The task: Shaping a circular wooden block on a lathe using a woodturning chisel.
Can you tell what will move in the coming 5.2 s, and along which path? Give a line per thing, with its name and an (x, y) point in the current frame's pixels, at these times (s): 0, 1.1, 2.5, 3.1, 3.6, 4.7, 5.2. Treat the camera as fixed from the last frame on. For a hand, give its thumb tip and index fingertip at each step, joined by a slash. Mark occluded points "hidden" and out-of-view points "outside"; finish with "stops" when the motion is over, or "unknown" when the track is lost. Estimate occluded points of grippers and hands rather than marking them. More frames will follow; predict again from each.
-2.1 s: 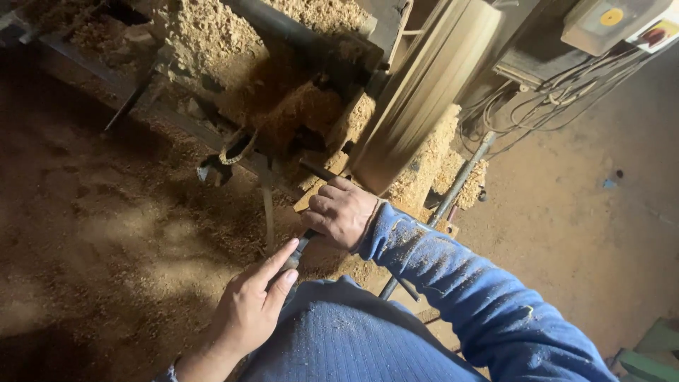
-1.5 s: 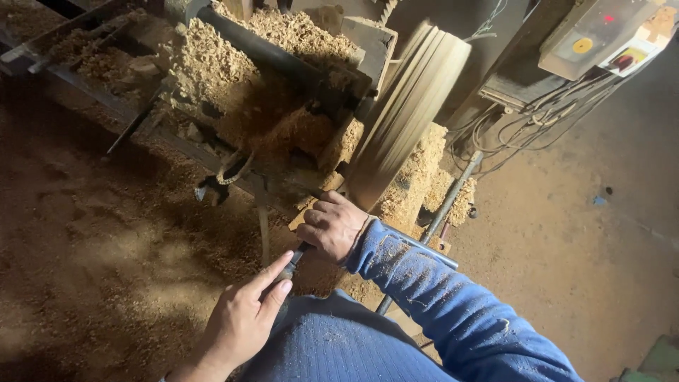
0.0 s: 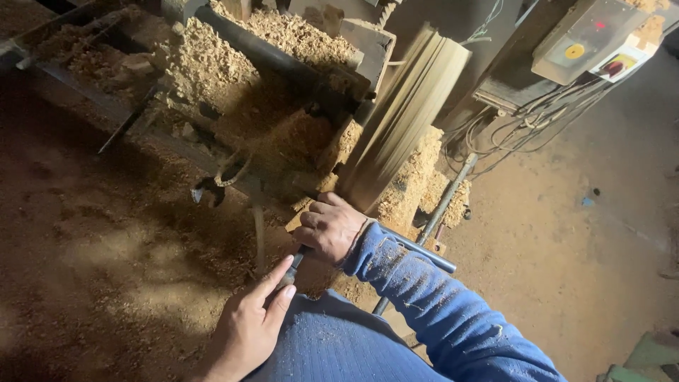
right hand: (294, 237)/(300, 234) (301, 230)/(302, 232) (292, 240)/(306, 233) (298, 232)/(305, 233) (304, 227)/(311, 230) stops

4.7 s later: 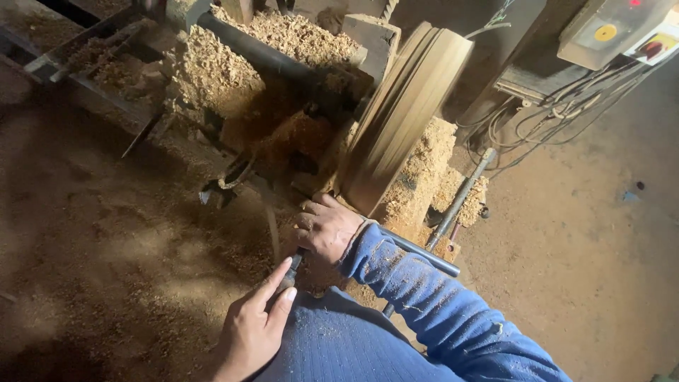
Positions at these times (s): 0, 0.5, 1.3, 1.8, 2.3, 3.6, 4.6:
right hand: (295, 232)/(300, 233) (298, 230)/(303, 231) (302, 226)/(302, 229) (299, 228)/(301, 231) (297, 229)/(298, 229) (295, 240)/(298, 229) (297, 225)/(296, 219)

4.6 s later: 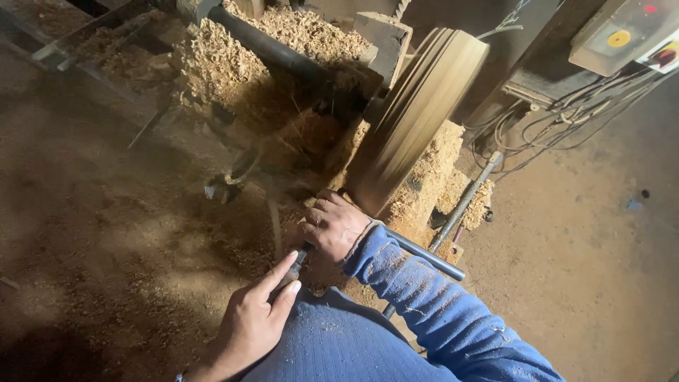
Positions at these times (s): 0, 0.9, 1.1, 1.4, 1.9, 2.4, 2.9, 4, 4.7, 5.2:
right hand: (303, 223)/(302, 217) (302, 224)/(306, 226) (303, 224)/(307, 223) (304, 225)/(304, 225) (298, 227)/(300, 222) (307, 224)/(299, 219) (302, 224)/(297, 217) (306, 223)/(300, 216) (304, 222)/(294, 214) (300, 232)/(304, 234)

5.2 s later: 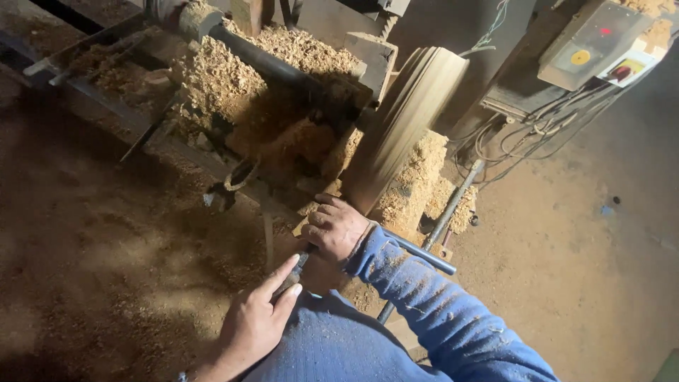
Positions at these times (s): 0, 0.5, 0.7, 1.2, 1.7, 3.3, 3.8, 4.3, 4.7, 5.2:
woodturning chisel: (301, 260) (306, 264) stops
left hand: (298, 291)/(295, 260) (300, 296)/(299, 263) (302, 295)/(299, 262) (302, 297)/(301, 262) (305, 294)/(306, 261) (307, 299)/(308, 266) (304, 296)/(306, 264) stops
right hand: (303, 229)/(307, 232) (308, 234)/(309, 235) (313, 238)/(310, 235) (317, 238)/(311, 237) (338, 206)/(320, 204) (348, 216)/(343, 208) (366, 231)/(345, 220) (321, 230)/(324, 220) (314, 226)/(311, 230) (338, 220)/(323, 212)

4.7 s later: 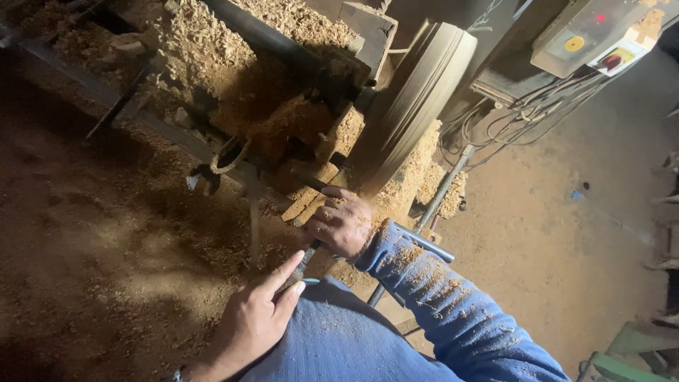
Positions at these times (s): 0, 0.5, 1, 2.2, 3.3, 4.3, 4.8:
right hand: (311, 214)/(309, 218) (337, 207)/(320, 199) (366, 214)/(333, 198) (334, 200)/(321, 190) (310, 219)/(312, 221) (313, 219)/(308, 211) (314, 218)/(307, 202)

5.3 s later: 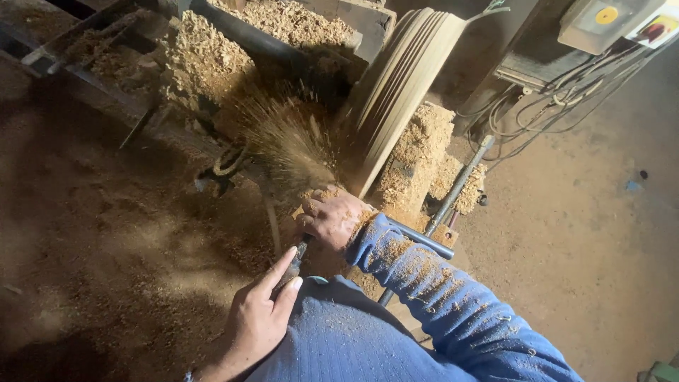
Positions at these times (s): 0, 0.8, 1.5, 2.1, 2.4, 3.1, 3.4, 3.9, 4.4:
woodturning chisel: (299, 251) (300, 250) (301, 250) (303, 251) (303, 251) (303, 251) (304, 251) (304, 252) (314, 257)
right hand: (316, 217)/(309, 204) (311, 212)/(306, 203) (321, 213)/(312, 197) (331, 203)/(318, 189) (326, 209)/(316, 194) (319, 213)/(312, 199) (321, 212)/(314, 198) (326, 212)/(320, 203) (331, 216)/(326, 197)

